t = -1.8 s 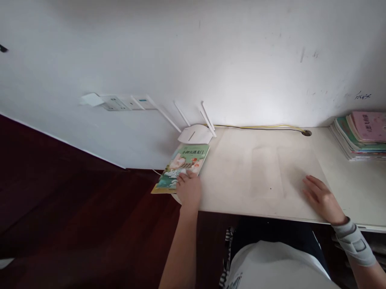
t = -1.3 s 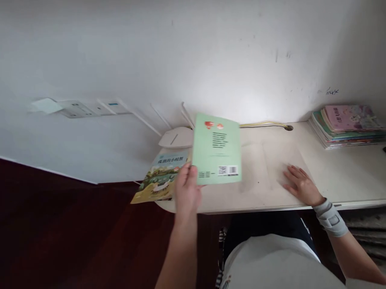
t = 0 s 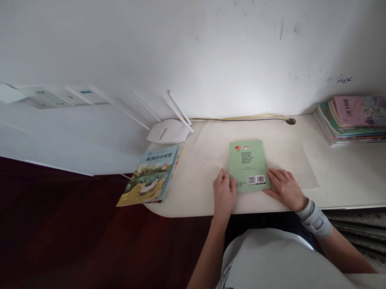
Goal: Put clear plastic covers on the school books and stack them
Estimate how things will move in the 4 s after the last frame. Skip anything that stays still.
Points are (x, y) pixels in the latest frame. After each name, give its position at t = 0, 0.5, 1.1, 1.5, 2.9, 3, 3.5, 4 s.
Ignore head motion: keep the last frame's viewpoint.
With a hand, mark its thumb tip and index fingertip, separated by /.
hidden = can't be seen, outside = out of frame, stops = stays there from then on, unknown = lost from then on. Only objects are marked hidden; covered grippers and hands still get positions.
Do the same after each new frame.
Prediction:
green illustrated school book: (249, 166) (249, 166) (253, 162) (253, 163) (256, 169) (256, 168) (256, 162) (261, 168)
left hand: (233, 180)/(230, 172) (267, 176)/(254, 156) (291, 178)/(295, 173) (290, 179)/(293, 172) (287, 185)/(290, 179) (288, 185)/(290, 178) (289, 179)/(292, 169) (295, 186)/(299, 176)
right hand: (265, 189)/(266, 173) (276, 181)/(278, 168) (297, 176)/(294, 164) (302, 176)/(297, 162) (309, 179)/(303, 163) (310, 180)/(303, 163) (312, 179)/(306, 163) (311, 177)/(308, 162)

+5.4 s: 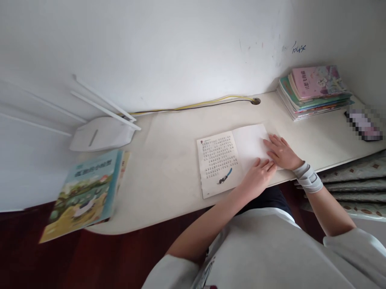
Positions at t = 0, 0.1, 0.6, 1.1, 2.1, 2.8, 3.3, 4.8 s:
green illustrated school book: (232, 160) (232, 159) (235, 157) (238, 155) (240, 154) (242, 152) (241, 153) (266, 146)
clear plastic book cover: (227, 161) (227, 160) (231, 157) (233, 156) (234, 155) (240, 153) (241, 153) (250, 150)
left hand: (269, 171)/(276, 167) (269, 172)/(276, 166) (260, 175)/(266, 168) (262, 174)/(267, 165) (214, 161)/(197, 149) (223, 164)/(216, 150) (208, 150)/(210, 148) (241, 170)/(243, 153)
right hand: (269, 152)/(264, 141) (269, 151)/(265, 141) (272, 155)/(272, 143) (272, 157)/(272, 145) (242, 183)/(242, 155) (252, 178)/(250, 151) (251, 180)/(248, 152) (262, 163)/(257, 146)

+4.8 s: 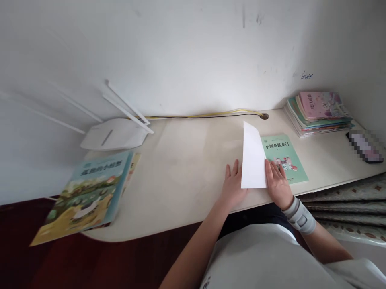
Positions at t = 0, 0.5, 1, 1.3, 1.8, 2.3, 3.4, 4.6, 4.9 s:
left hand: (248, 181)/(251, 165) (247, 182)/(241, 164) (247, 179)/(240, 163) (242, 177)/(238, 164) (249, 184)/(242, 164) (248, 181)/(241, 165) (249, 180)/(236, 163) (251, 182)/(238, 165) (250, 183)/(238, 165)
right hand: (270, 175)/(266, 159) (261, 185)/(244, 178) (249, 171)/(245, 160) (256, 169)/(254, 154) (256, 170)/(253, 155) (251, 162)/(246, 149) (251, 153)/(252, 143) (259, 178)/(255, 158) (259, 192)/(253, 170)

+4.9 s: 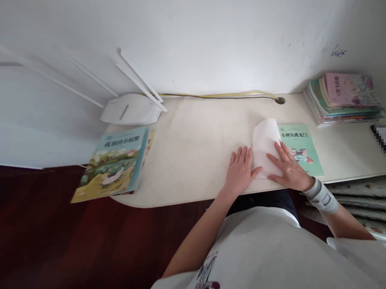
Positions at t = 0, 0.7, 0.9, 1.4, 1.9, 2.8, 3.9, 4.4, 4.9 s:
green illustrated school book: (285, 150) (286, 149) (286, 150) (284, 150) (284, 150) (282, 151) (282, 151) (289, 150) (303, 151)
clear plastic book cover: (277, 151) (279, 150) (279, 150) (281, 150) (281, 150) (280, 150) (280, 150) (288, 150) (304, 151)
right hand: (270, 177)/(267, 155) (265, 137)/(267, 118) (266, 138)/(267, 120) (265, 136)/(267, 119) (266, 138)/(266, 120) (263, 144)/(261, 124) (261, 143)/(260, 128) (283, 129)/(278, 121) unknown

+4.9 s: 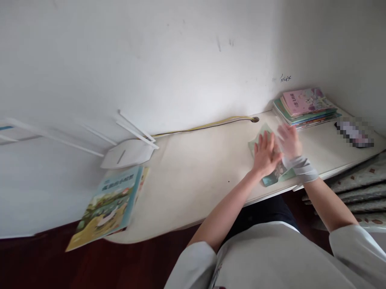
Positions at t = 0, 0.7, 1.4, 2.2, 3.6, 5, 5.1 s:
green illustrated school book: (273, 157) (273, 151) (274, 153) (266, 174) (245, 165) stops
clear plastic book cover: (274, 157) (279, 152) (276, 153) (266, 169) (245, 161) (245, 165) (246, 165)
left hand: (280, 148)/(271, 133) (288, 158)/(283, 140) (285, 160)/(280, 143) (241, 159)/(236, 157) (224, 157)/(218, 147) (216, 161)/(215, 160) (215, 157)/(216, 158)

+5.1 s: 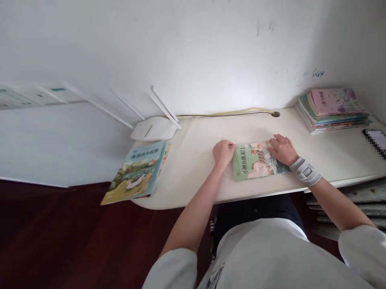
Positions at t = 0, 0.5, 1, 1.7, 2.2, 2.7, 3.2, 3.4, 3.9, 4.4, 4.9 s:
green illustrated school book: (262, 160) (259, 160) (258, 160) (258, 161) (257, 160) (258, 158) (259, 160) (259, 159) (260, 158) (261, 161) (271, 185)
clear plastic book cover: (262, 158) (259, 159) (258, 160) (258, 161) (256, 160) (258, 157) (259, 159) (259, 158) (261, 157) (261, 160) (271, 185)
left hand: (233, 145)/(233, 146) (265, 155)/(259, 145) (263, 159)/(256, 146) (244, 152)/(236, 146) (235, 149)/(232, 144) (241, 147)/(239, 140) (236, 147)/(236, 145) (250, 147)/(254, 148) (235, 142)/(235, 148) (234, 147)/(234, 150) (247, 158)/(248, 163)
right hand: (269, 147)/(270, 140) (266, 149)/(268, 141) (257, 151)/(257, 144) (261, 151)/(262, 143) (260, 151)/(262, 142) (258, 148)/(258, 138) (270, 143)/(269, 147) (268, 143)/(268, 149) (277, 135)/(279, 142) (277, 140)/(280, 140) (299, 165)/(301, 167)

